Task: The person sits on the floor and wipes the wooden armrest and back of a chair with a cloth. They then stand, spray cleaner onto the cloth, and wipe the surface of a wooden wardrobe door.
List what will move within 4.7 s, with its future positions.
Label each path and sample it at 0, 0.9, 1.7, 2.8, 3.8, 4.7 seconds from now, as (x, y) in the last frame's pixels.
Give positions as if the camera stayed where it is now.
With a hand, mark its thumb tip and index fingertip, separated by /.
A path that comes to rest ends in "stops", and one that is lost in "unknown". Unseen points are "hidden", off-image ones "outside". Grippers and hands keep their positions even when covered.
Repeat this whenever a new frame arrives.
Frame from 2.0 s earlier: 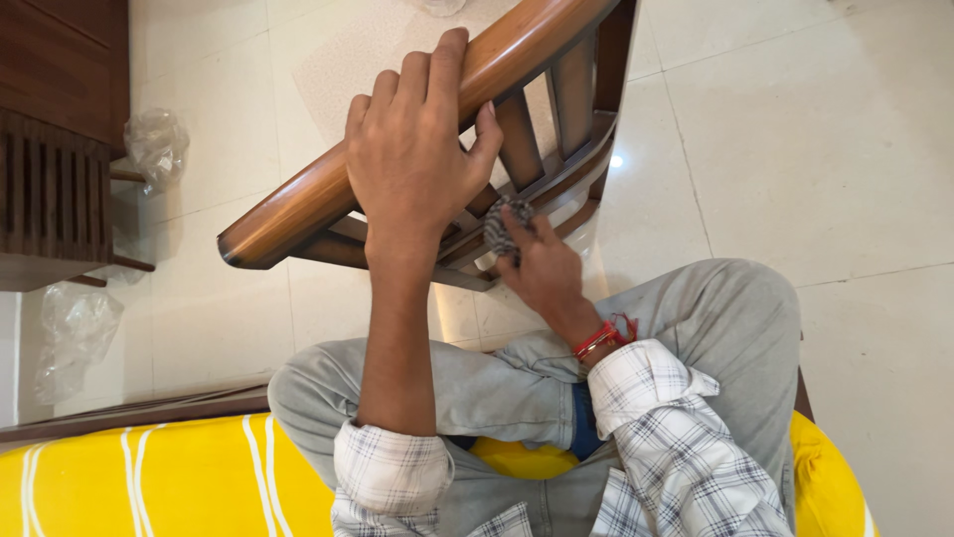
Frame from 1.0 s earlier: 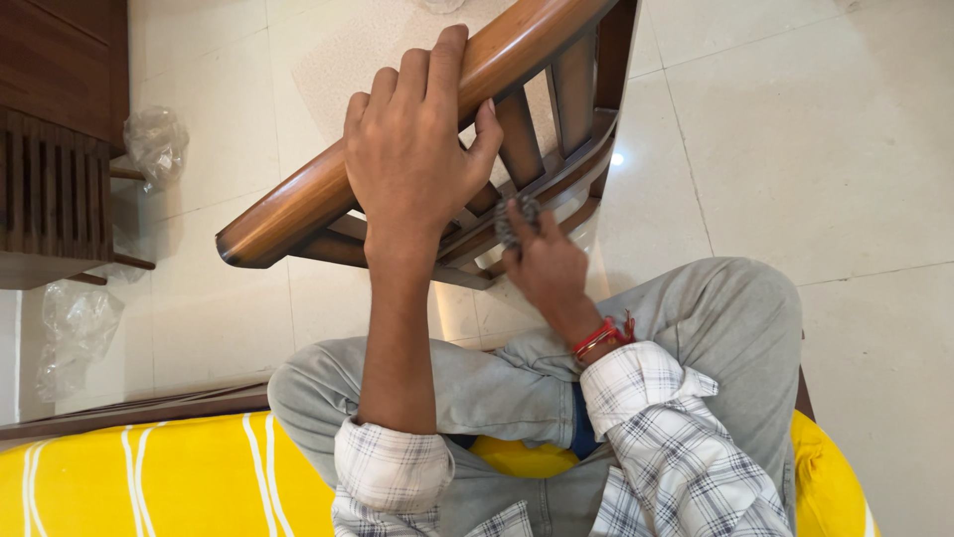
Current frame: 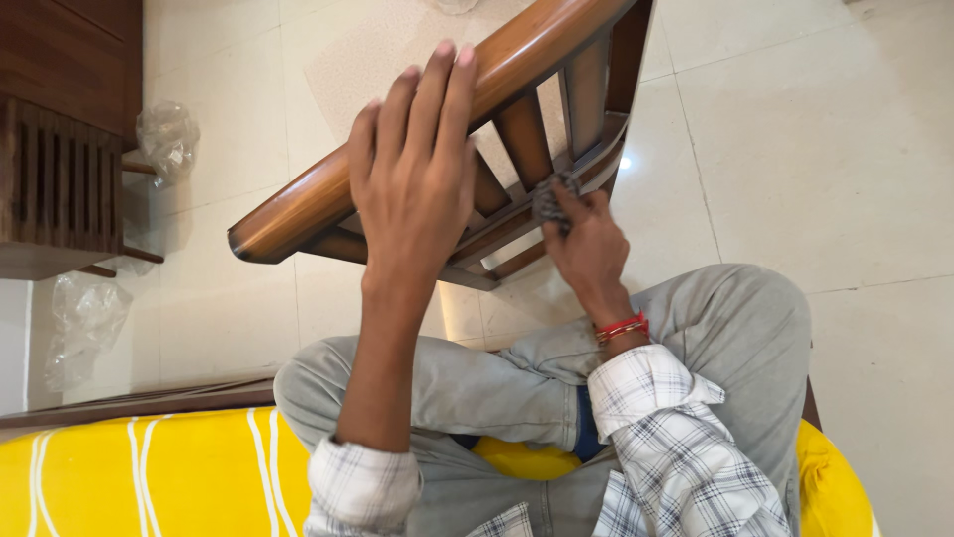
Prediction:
checkered grey cloth: (555, 198) (443, 92) (463, 82) (455, 23) outside outside
left hand: (452, 129)/(458, 59) (417, 150)/(365, 136) (418, 146)/(359, 152) (409, 162)/(359, 140) (410, 163)/(352, 143) (328, 215)/(258, 148)
right hand: (550, 222)/(557, 183) (424, 187)/(443, 63) (453, 87)/(449, 22) (379, 114)/(375, 95) outside/(483, 8) (412, 62)/(411, 39)

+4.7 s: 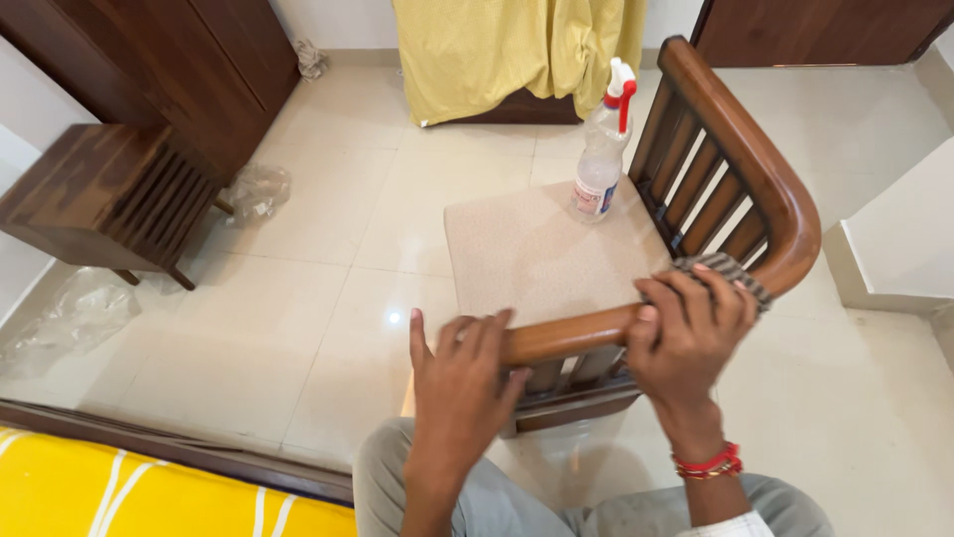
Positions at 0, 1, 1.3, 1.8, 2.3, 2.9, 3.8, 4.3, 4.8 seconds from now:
checkered grey cloth: (721, 277) (510, 372) (481, 346) (493, 359) (469, 338) (559, 372) (543, 398) (542, 404) (553, 403)
left hand: (527, 373)/(509, 312) (466, 385)/(439, 339) (454, 381)/(460, 363) (457, 388)/(440, 351) (456, 386)/(443, 356) (454, 398)/(433, 352) (495, 426)/(506, 394) (501, 426)/(518, 398) (505, 430)/(526, 400)
right hand: (646, 302)/(642, 283) (494, 403)/(475, 387) (453, 397)/(433, 376) (472, 398)/(449, 379) (469, 359)/(440, 355) (551, 405)/(530, 392) (547, 419)/(534, 395) (544, 431)/(536, 398) (558, 424)/(547, 399)

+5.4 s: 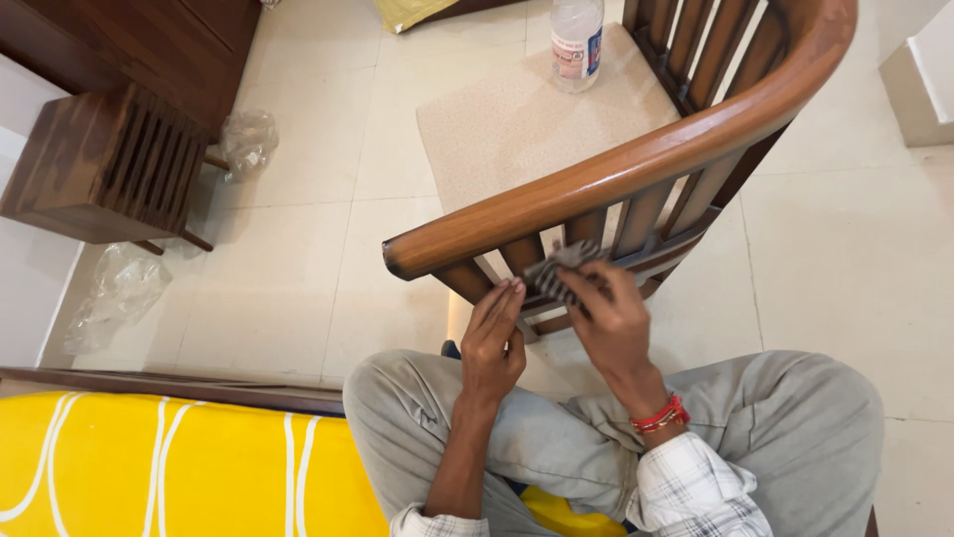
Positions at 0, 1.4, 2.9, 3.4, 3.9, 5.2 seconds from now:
checkered grey cloth: (563, 273) (643, 264) (677, 269) (819, 269) outside outside
clear spray bottle with red and white trigger: (575, 39) (575, 39) (575, 39) (575, 39) (575, 39) outside
left hand: (506, 323)/(521, 281) (505, 315)/(525, 295) (517, 293)/(511, 230) (503, 310)/(494, 227) outside outside
right hand: (575, 305)/(565, 273) (633, 282)/(651, 253) (675, 298)/(678, 255) (790, 306)/(810, 283) (769, 13)/outside outside

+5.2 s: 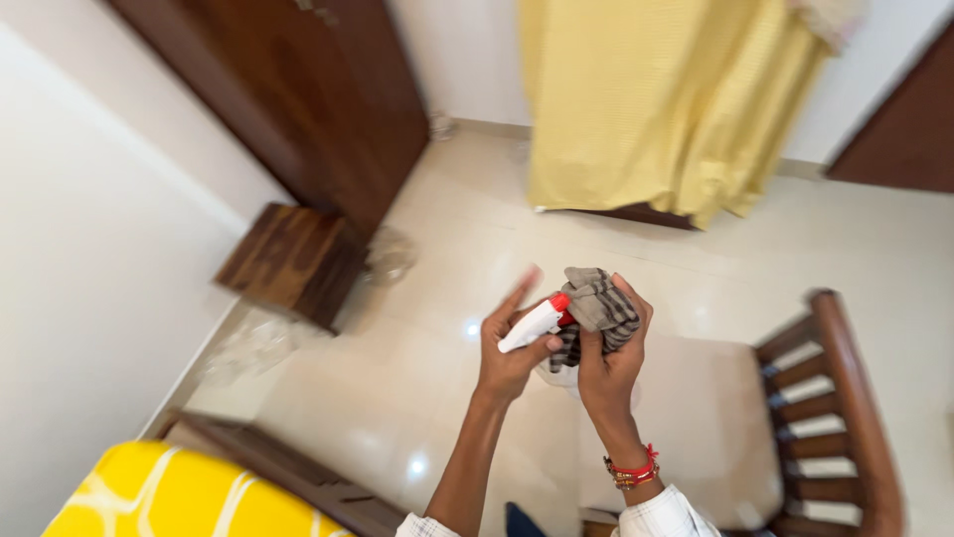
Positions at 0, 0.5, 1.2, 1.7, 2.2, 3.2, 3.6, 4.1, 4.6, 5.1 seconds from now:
checkered grey cloth: (593, 313) (355, 233) (319, 138) (306, 64) (300, 10) outside outside (232, 40) (266, 117) (276, 147)
clear spray bottle with red and white trigger: (546, 337) (321, 300) (279, 222) (281, 138) (271, 58) outside (246, 7) (222, 70) (251, 144) (260, 189)
left hand: (567, 338)/(534, 264) (337, 290)/(318, 251) (289, 182)/(252, 141) (295, 105)/(260, 61) (285, 28)/outside outside outside (234, 56)/(208, 39) (252, 133)/(223, 119) (261, 186)/(241, 181)
right hand: (589, 316)/(616, 281) (371, 254)/(360, 205) (326, 139)/(329, 107) (313, 63)/(306, 37) (310, 8)/outside outside outside (239, 38)/(223, 18) (265, 111)/(261, 109) (273, 141)/(270, 140)

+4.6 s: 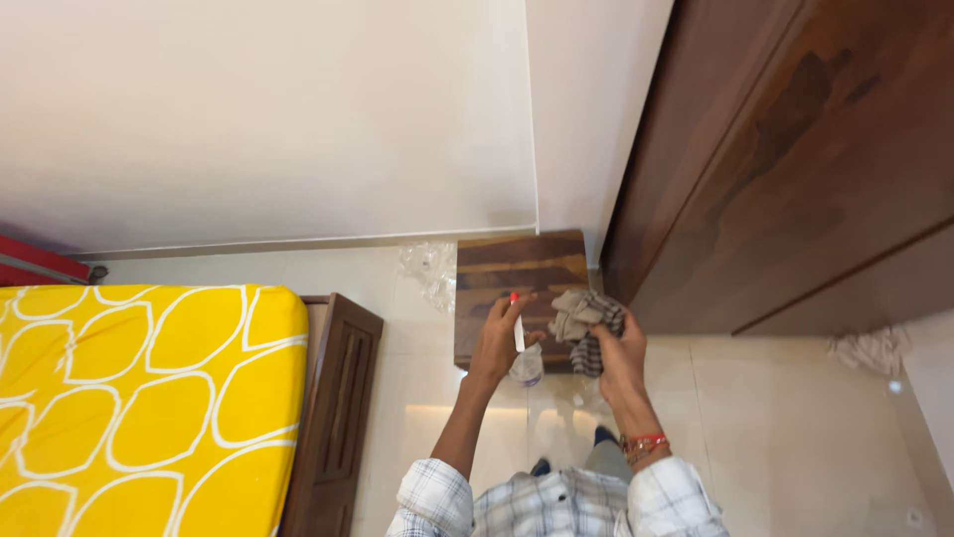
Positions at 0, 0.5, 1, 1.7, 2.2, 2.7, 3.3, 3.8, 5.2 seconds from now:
checkered grey cloth: (586, 325) (575, 315) (616, 296) (817, 236) outside outside outside outside outside
clear spray bottle with red and white trigger: (523, 349) (516, 313) (517, 302) (548, 264) stops
left hand: (543, 336)/(533, 293) (522, 311)/(512, 287) (515, 326)/(517, 281) (617, 235)/(571, 197) (902, 107)/(865, 34) (935, 64)/outside (900, 71)/outside (938, 29)/outside outside
right hand: (594, 320)/(598, 303) (580, 309)/(583, 295) (625, 293)/(629, 278) (843, 256)/(846, 229) outside outside outside outside outside

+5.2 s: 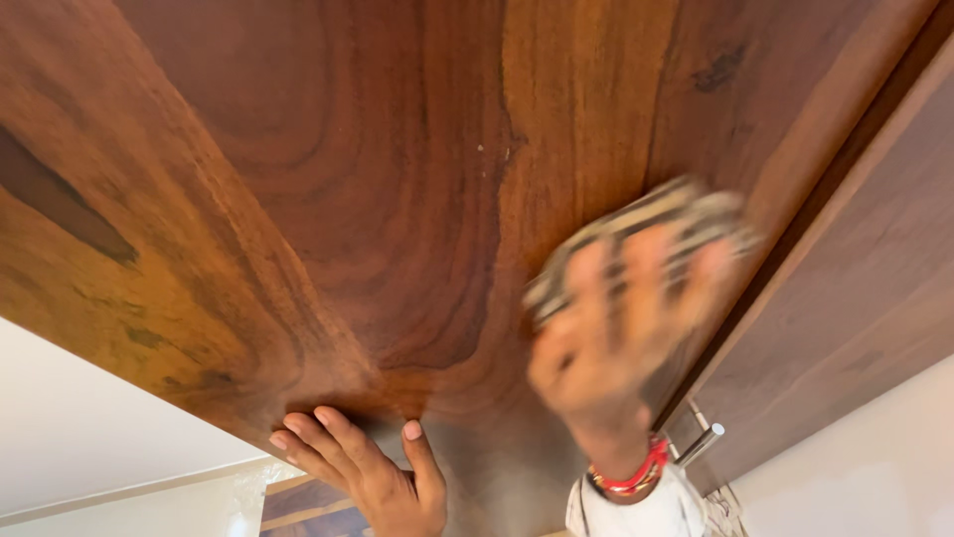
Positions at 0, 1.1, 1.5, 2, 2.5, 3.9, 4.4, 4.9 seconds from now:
checkered grey cloth: (638, 246) (646, 287) (423, 346) (601, 276) (499, 277) (402, 363) (641, 333) (487, 393)
left hand: (407, 420)/(321, 407) (419, 433)/(350, 403) (419, 438)/(352, 406) (414, 434)/(335, 415) (337, 460)/(285, 438) (393, 446)/(301, 429) (400, 427)/(289, 423) (403, 421)/(285, 425)
right hand: (581, 314)/(595, 249) (589, 308)/(666, 251) (377, 389)/(334, 373) (524, 322)/(576, 267) (442, 363)/(446, 308) (358, 413)/(325, 394) (593, 360)/(636, 319) (431, 427)/(422, 412)

